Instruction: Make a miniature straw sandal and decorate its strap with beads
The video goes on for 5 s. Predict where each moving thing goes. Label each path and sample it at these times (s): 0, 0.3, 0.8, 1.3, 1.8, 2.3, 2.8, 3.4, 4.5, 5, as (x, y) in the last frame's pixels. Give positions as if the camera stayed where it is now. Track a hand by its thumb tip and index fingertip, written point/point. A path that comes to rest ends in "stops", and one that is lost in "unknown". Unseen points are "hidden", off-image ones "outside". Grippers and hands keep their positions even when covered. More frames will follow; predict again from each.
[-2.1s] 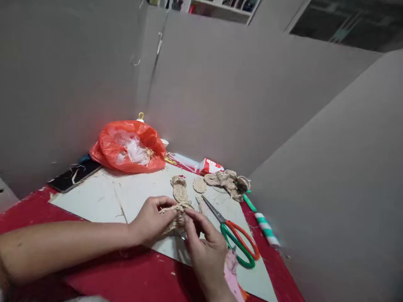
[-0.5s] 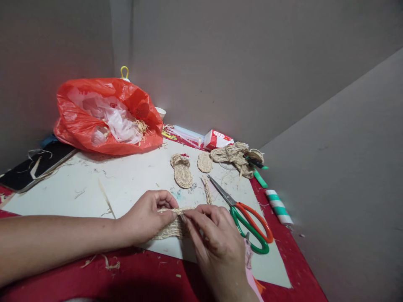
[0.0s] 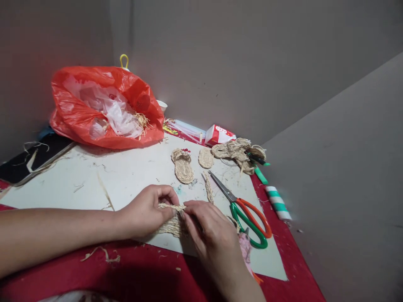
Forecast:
large woven straw sandal with braided straps: (176, 223) (173, 225) (172, 229) (172, 233) (176, 234) (171, 241) (172, 242) (175, 237) (175, 238) (180, 243)
left hand: (172, 213)/(178, 211) (172, 216)/(177, 211) (171, 218)/(175, 213) (167, 220)/(174, 217) (172, 219)/(176, 216) (168, 225)/(172, 221) (172, 225)/(174, 221) (168, 221)/(172, 219) (173, 223)/(175, 227) (177, 227)/(178, 231)
right hand: (187, 215)/(183, 217) (188, 216)/(181, 222) (184, 220)/(179, 228) (182, 222)/(175, 222) (184, 218)/(181, 218) (180, 224)/(178, 232) (183, 224)/(182, 229) (188, 221)/(178, 222) (184, 225)/(183, 227) (191, 226)/(189, 229)

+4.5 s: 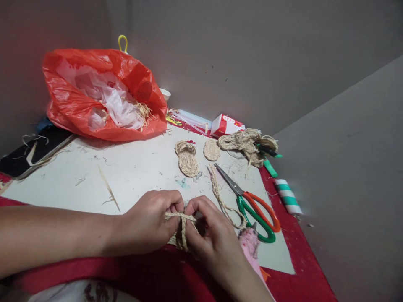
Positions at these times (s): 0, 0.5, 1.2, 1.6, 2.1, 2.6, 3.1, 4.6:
large woven straw sandal with braided straps: (179, 232) (184, 238) (184, 228) (181, 233) (183, 237) (182, 239) (177, 248) (186, 233)
left hand: (177, 218)/(179, 221) (181, 222)/(182, 226) (175, 208)/(181, 212) (184, 212)/(180, 210) (197, 218)/(189, 212) (204, 211)/(191, 206) (198, 220)/(191, 209) (195, 214)/(185, 211)
right hand: (189, 219)/(187, 221) (196, 221)/(194, 224) (196, 218)/(187, 206) (199, 220)/(188, 208) (205, 218)/(198, 209) (206, 220)/(208, 207) (206, 227)/(212, 216) (203, 213)/(204, 208)

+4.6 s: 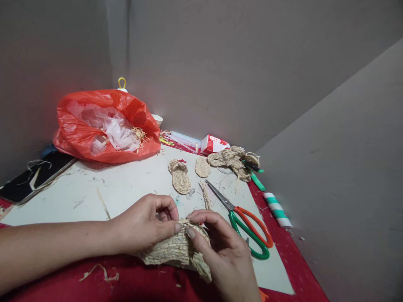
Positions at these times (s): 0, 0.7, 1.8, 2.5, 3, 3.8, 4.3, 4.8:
large woven straw sandal with braided straps: (178, 249) (185, 252) (183, 246) (181, 234) (180, 236) (169, 225) (165, 227) (161, 231)
left hand: (185, 230)/(177, 228) (183, 239)/(184, 238) (184, 231)/(189, 231) (178, 220)/(183, 212) (180, 221)/(190, 224) (173, 213)/(179, 213) (171, 212)/(178, 214) (166, 214)/(170, 213)
right hand: (194, 229)/(193, 224) (193, 225)/(188, 232) (195, 237)/(190, 219) (197, 233)/(189, 229) (199, 230)/(193, 235) (186, 222)/(181, 213) (179, 215)/(175, 213) (179, 218)/(172, 216)

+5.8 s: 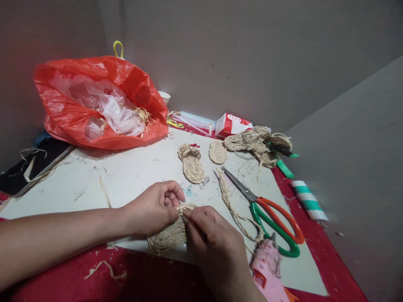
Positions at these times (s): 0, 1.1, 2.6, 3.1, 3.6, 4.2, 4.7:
large woven straw sandal with braided straps: (173, 233) (188, 232) (187, 249) (190, 242) (194, 243) (190, 234) (190, 238)
left hand: (174, 216)/(184, 205) (181, 225)/(184, 220) (194, 237)/(188, 222) (191, 232)/(180, 225) (192, 224)/(178, 227) (183, 226)/(180, 232) (195, 217)/(189, 217)
right hand: (192, 217)/(182, 220) (196, 223)/(191, 223) (198, 228)/(188, 229) (203, 227)/(194, 230) (200, 225)/(193, 225) (204, 226)/(195, 230) (205, 225)/(197, 225)

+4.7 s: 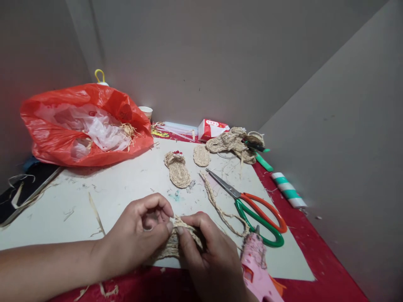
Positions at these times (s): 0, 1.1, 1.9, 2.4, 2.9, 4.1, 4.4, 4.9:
large woven straw sandal with braided straps: (173, 242) (162, 251) (159, 255) (158, 263) (160, 268) (157, 279) (164, 251) (172, 259)
left hand: (175, 221)/(170, 221) (182, 215)/(171, 224) (184, 218)/(172, 225) (180, 218)/(170, 226) (178, 216)/(166, 225) (176, 231)/(157, 231) (168, 203)/(166, 206) (174, 233)/(177, 226)
right hand: (186, 227)/(180, 229) (184, 234)/(180, 229) (181, 240)/(176, 224) (190, 231)/(180, 223) (190, 233)/(182, 220) (176, 243)/(178, 232) (181, 229)/(181, 212) (181, 237)/(178, 221)

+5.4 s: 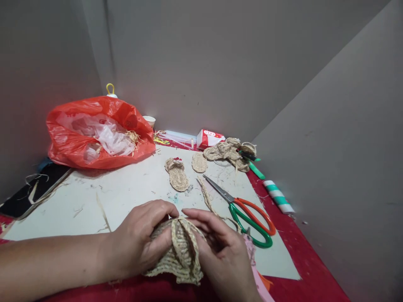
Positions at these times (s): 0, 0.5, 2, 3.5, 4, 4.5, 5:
large woven straw sandal with braided straps: (177, 252) (177, 258) (180, 253) (182, 248) (172, 256) (169, 256) (168, 257)
left hand: (171, 224)/(178, 221) (170, 236)/(178, 225) (173, 236)/(180, 228) (173, 233)/(186, 229) (178, 230)/(179, 222) (180, 235)/(181, 229) (181, 233)/(177, 217)
right hand: (183, 228)/(183, 215) (174, 239)/(174, 218) (186, 239)/(185, 212) (187, 231)/(183, 220) (180, 232)/(177, 227) (187, 234)/(180, 223) (201, 250)/(186, 217)

